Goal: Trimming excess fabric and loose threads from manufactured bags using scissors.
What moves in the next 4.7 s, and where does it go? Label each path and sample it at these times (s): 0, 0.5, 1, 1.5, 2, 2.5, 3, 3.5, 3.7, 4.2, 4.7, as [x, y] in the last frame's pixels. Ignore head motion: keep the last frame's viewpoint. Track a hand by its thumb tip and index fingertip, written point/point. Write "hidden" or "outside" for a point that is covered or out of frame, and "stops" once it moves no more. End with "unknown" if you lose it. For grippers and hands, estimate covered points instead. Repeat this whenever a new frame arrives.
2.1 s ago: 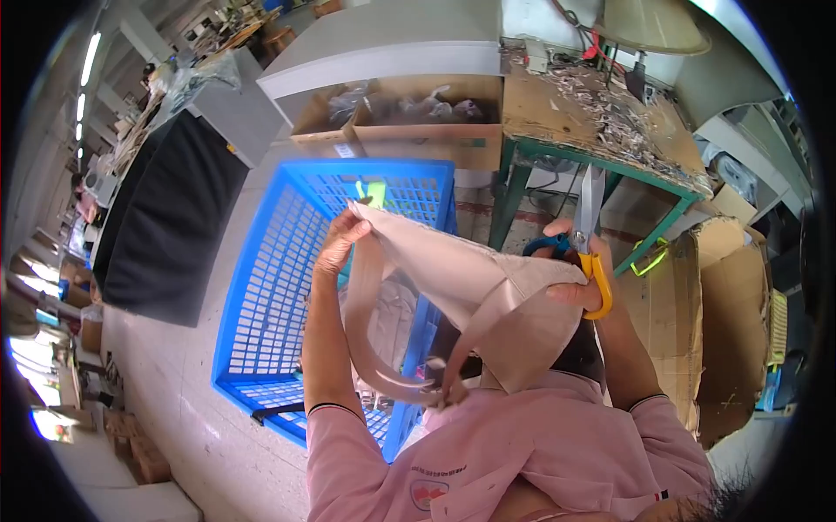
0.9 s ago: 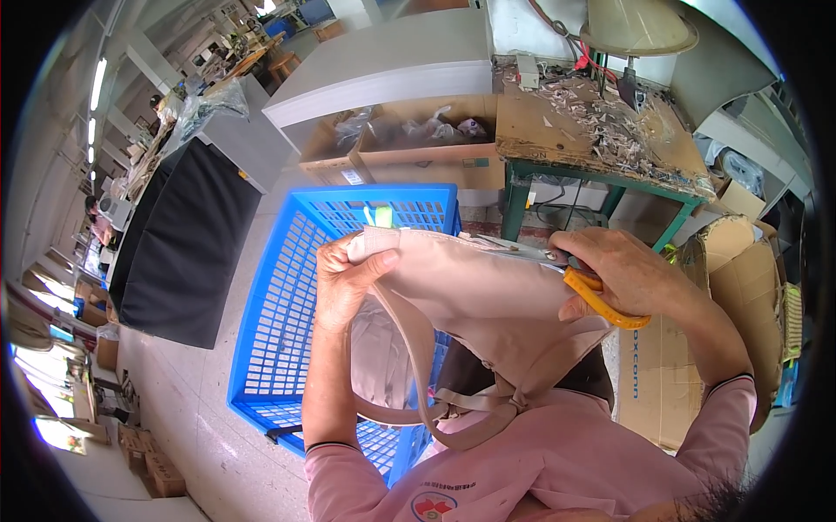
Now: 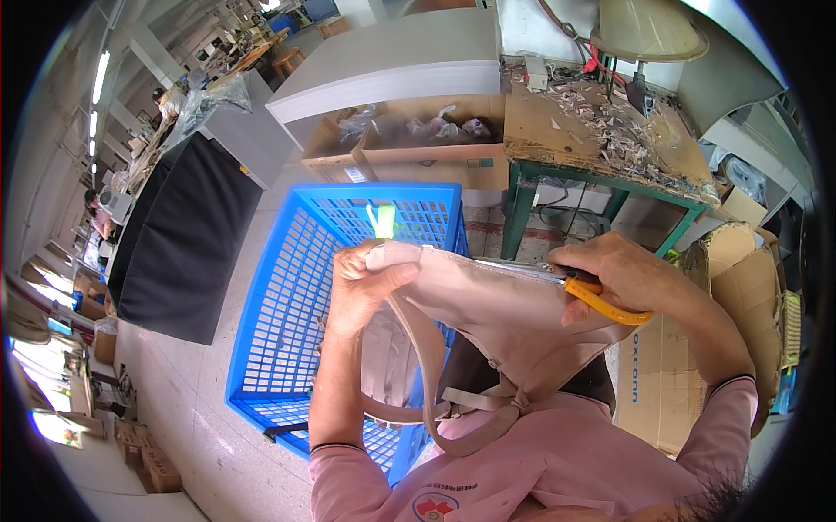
pale pink backpack panel with straps: [496, 315] [499, 311] [495, 312] [507, 321] [510, 327] [516, 324] [522, 322] [514, 320] [519, 320] [512, 323] [524, 301]
scissors with orange and teal handles: [564, 275] [564, 271] [558, 277] [523, 258] [522, 254] [527, 250] [536, 246] [549, 241] [561, 241] [593, 228] [590, 263]
left hand: [416, 275]/[410, 257] [421, 274]/[412, 263] [420, 277]/[419, 266] [445, 278]/[444, 264] [457, 279]/[453, 264] [468, 272]/[465, 253] [480, 276]/[482, 252] [502, 273]/[497, 265] [512, 276]/[506, 271] [513, 269]/[503, 262] [500, 261]/[495, 248]
right hand: [565, 327]/[567, 272] [566, 319]/[564, 266] [554, 315]/[561, 271] [524, 312]/[518, 245] [525, 297]/[528, 245] [528, 286]/[530, 231] [540, 281]/[542, 231] [558, 281]/[555, 230] [574, 280]/[569, 234] [587, 268]/[581, 214] [577, 293]/[576, 252]

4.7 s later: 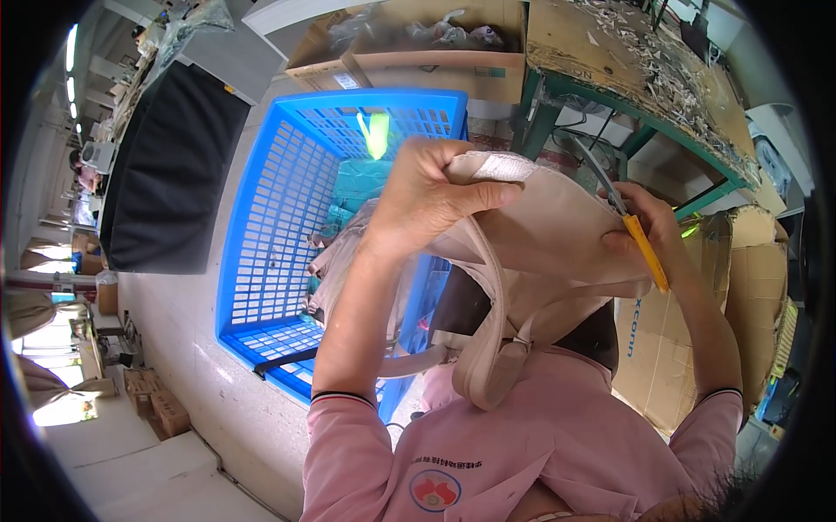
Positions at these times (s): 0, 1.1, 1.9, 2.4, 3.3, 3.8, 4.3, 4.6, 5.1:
pale pink backpack panel with straps: [538, 248] [614, 99] [620, 116] [617, 121] [601, 149] [509, 196] [421, 146] [416, 164] [381, 178]
scissors with orange and teal handles: [622, 211] [721, 219] [678, 261] [669, 265] [675, 275] [649, 197] [634, 142] [615, 154] [550, 201]
left hand: [515, 196]/[509, 177] outside [661, 30]/[647, 26] [672, 42]/[658, 33] [641, 61]/[611, 55] [381, 137]/[331, 95] [310, 217]/[297, 201] [321, 228]/[342, 204] [268, 235]/[279, 228]
right hand: [602, 246]/[606, 192] [694, 224]/[704, 197] [654, 271]/[664, 247] [644, 277]/[656, 257] [654, 290]/[669, 260] [613, 212]/[634, 157] [587, 181]/[594, 99] [582, 193]/[570, 129] [512, 216]/[511, 188]

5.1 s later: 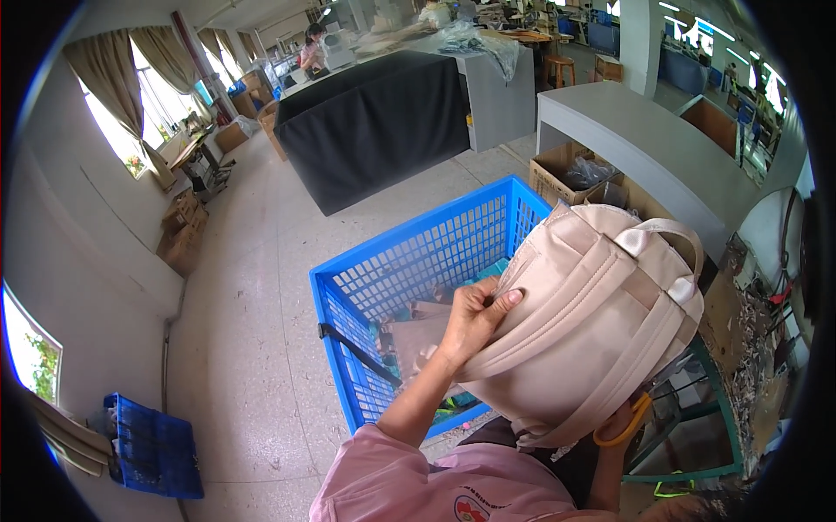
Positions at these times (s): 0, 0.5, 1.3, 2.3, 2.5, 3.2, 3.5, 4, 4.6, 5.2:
pale pink backpack panel with straps: [581, 320] [561, 325] [614, 370] [612, 379] [612, 383] [614, 394] [615, 400] [623, 409] [694, 337] [725, 326]
scissors with orange and teal handles: [634, 407] [727, 380] [714, 369] [708, 391] [705, 388] [700, 411] [697, 422] [699, 421] [739, 417] [749, 411]
left hand: [522, 292]/[521, 292] [541, 310]/[528, 299] [582, 351]/[595, 333] [588, 366]/[602, 346] [590, 370]/[605, 352] [604, 380]/[616, 363] [605, 389]/[617, 371] [619, 402]/[630, 384] [727, 313]/[726, 303] [760, 308]/[760, 295]
right hand: [608, 399]/[620, 383] [690, 380]/[737, 339] [698, 412]/[725, 347] [695, 422]/[718, 386] [693, 419]/[718, 382] [689, 440]/[714, 407] [688, 447]/[710, 423] [690, 449]/[711, 421] [726, 407]/[735, 405] [745, 395]/[744, 402]

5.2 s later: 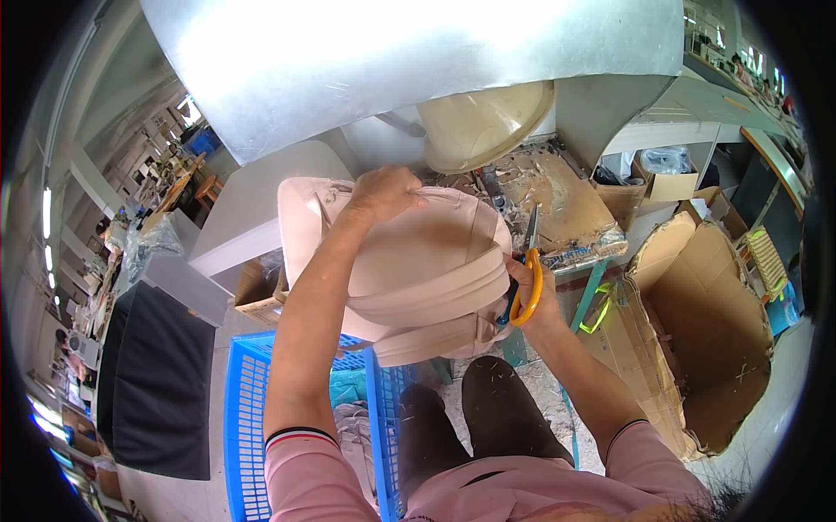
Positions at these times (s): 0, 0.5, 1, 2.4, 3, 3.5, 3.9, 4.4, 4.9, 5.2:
pale pink backpack panel with straps: [408, 268] [425, 277] [465, 386] [458, 414] [456, 419] [454, 424] [451, 426] [451, 444] [464, 440] [458, 423]
scissors with orange and teal handles: [530, 253] [549, 283] [583, 334] [516, 362] [491, 377] [476, 382] [470, 376] [408, 398] [420, 397] [530, 332]
left hand: [423, 204]/[414, 195] [447, 220]/[441, 205] [402, 368]/[400, 354] [364, 391]/[359, 382] unknown
right hand: [504, 258]/[515, 256] [525, 286]/[529, 282] [559, 356]/[561, 334] [535, 390]/[524, 354] [504, 413]/[501, 368] [491, 412]/[488, 371] [481, 410]/[476, 373] [427, 436]/[416, 384] [440, 421]/[430, 387] [530, 377]/[517, 326]

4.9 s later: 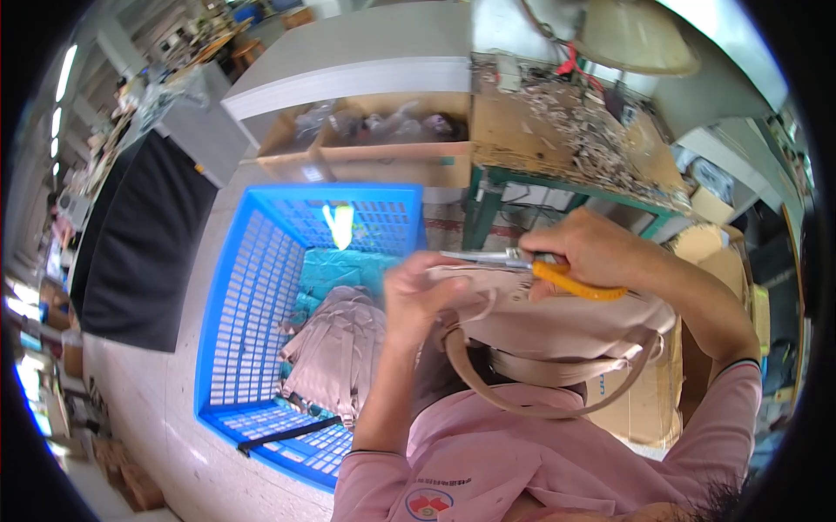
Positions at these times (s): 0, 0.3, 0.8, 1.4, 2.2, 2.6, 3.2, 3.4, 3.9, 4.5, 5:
pale pink backpack panel with straps: [555, 324] [530, 312] [523, 311] [520, 309] [385, 256] [436, 286] [556, 224] [565, 209] [558, 205] [554, 196] [555, 193]
scissors with orange and teal handles: [525, 261] [639, 226] [635, 267] [630, 269] [595, 251] [504, 270] [668, 223] [663, 221] [651, 220] [650, 197] [650, 194]
left hand: [463, 284]/[453, 266] [417, 286]/[405, 270] [411, 283]/[398, 268] [410, 283]/[398, 269] [274, 358]/[264, 368] [522, 343]/[510, 331] [490, 131]/[488, 117] [514, 107]/[507, 97] [519, 104]/[503, 96] [505, 99]/[498, 90] [509, 97]/[499, 88]
right hand: [542, 293]/[539, 252] [634, 268]/[623, 220] [640, 309]/[636, 257] [634, 299]/[635, 256] [577, 310]/[577, 235] [504, 314]/[484, 269] [652, 261]/[638, 214] [651, 251]/[642, 210] [638, 247]/[630, 212] [637, 225]/[627, 193] [638, 221]/[631, 187]

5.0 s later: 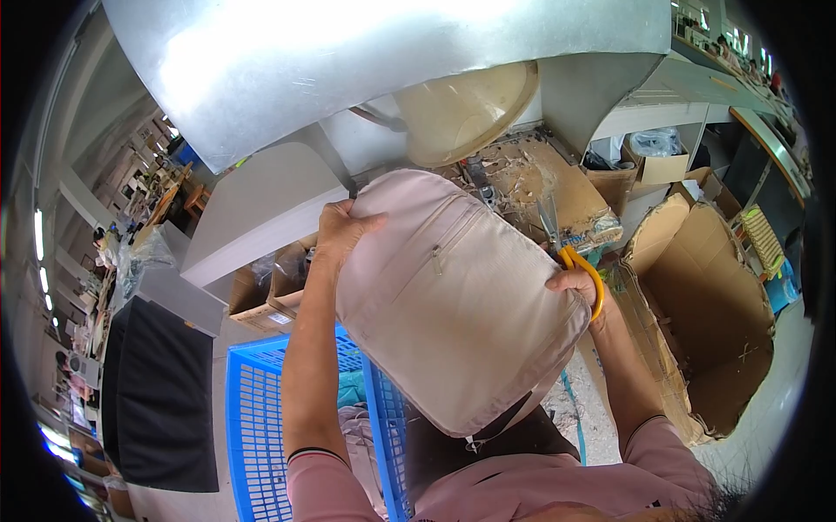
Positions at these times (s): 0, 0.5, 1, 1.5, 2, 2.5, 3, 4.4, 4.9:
pale pink backpack panel with straps: [455, 300] [438, 294] [393, 293] [382, 285] [387, 286] [407, 341] [403, 381] [386, 314] [416, 299]
scissors with orange and teal handles: [562, 248] [578, 265] [534, 231] [521, 204] [528, 204] [505, 257] [444, 261] [534, 303] [549, 241]
left hand: [384, 221]/[374, 214] [350, 231]/[342, 224] [298, 247]/[289, 242] [289, 242]/[277, 242] [291, 242]/[281, 239] [346, 344]/[298, 301] [353, 381]/[350, 362] [276, 329]/[290, 311] [305, 311]/[319, 295]
right hand: [553, 287]/[539, 250] [566, 296]/[552, 259] [504, 266]/[513, 233] [496, 230]/[502, 217] [502, 230]/[504, 213] [484, 316]/[474, 249] [397, 294]/[388, 221] [506, 347]/[509, 304] [522, 279]/[530, 239]

